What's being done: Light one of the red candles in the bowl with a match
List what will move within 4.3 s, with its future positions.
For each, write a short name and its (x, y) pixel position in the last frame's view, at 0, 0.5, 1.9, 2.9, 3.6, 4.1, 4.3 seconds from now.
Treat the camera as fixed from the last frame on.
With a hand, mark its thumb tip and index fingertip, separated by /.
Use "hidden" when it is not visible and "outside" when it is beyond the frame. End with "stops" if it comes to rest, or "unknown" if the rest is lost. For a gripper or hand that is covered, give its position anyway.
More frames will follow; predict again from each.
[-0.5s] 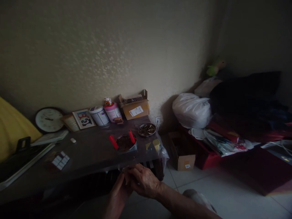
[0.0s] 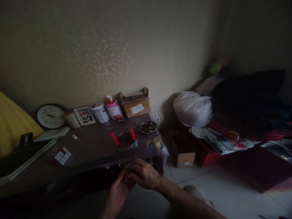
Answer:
small brown matchbox: (127, 177) (129, 186) (130, 185) (126, 185) (131, 177) (129, 176) (129, 176)
left hand: (126, 172)/(129, 165) (129, 178)/(132, 176) (132, 178)/(134, 173) (128, 175)/(131, 177) (131, 176)/(133, 171) (130, 174)/(131, 170) (130, 174)/(131, 169)
right hand: (129, 176)/(127, 171) (134, 177)/(133, 175) (144, 166)/(141, 167) (129, 185)/(127, 187) (139, 168)/(137, 170) (139, 168)/(137, 171) (137, 168)/(136, 171)

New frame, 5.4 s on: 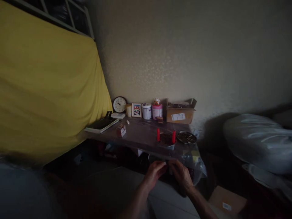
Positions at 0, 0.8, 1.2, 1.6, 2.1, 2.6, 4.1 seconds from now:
small brown matchbox: (164, 166) (170, 156) (169, 154) (161, 162) (160, 164) (162, 165) (162, 162)
wooden matchstick: hidden hidden (190, 152) (198, 150) (198, 146) (193, 141) (178, 132)
left hand: (164, 164)/(164, 163) (171, 154)/(171, 154) (166, 151)/(166, 152) (159, 157)/(159, 157) (156, 160)/(157, 160) (158, 161)/(158, 161) (159, 160)/(158, 161)
right hand: (170, 164)/(169, 165) (187, 158)/(183, 155) (193, 153)/(190, 153) (204, 151)/(201, 152) (204, 148)/(201, 149) (197, 141)/(196, 142) (181, 132)/(182, 134)

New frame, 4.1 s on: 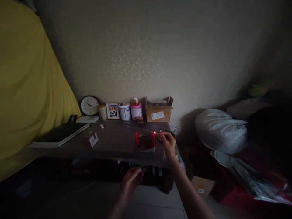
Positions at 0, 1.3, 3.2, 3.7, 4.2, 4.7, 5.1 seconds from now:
wooden matchstick: (157, 133) (155, 132) hidden hidden (180, 137) (180, 138) (179, 139)

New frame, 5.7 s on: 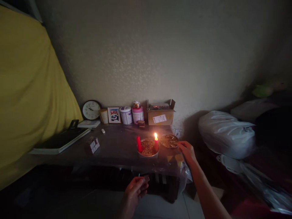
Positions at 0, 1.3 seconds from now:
small brown matchbox: (146, 179) (147, 186)
left hand: (143, 178)/(143, 180) (147, 189)/(147, 183)
right hand: (178, 142)/(178, 143) (149, 192)/(149, 190)

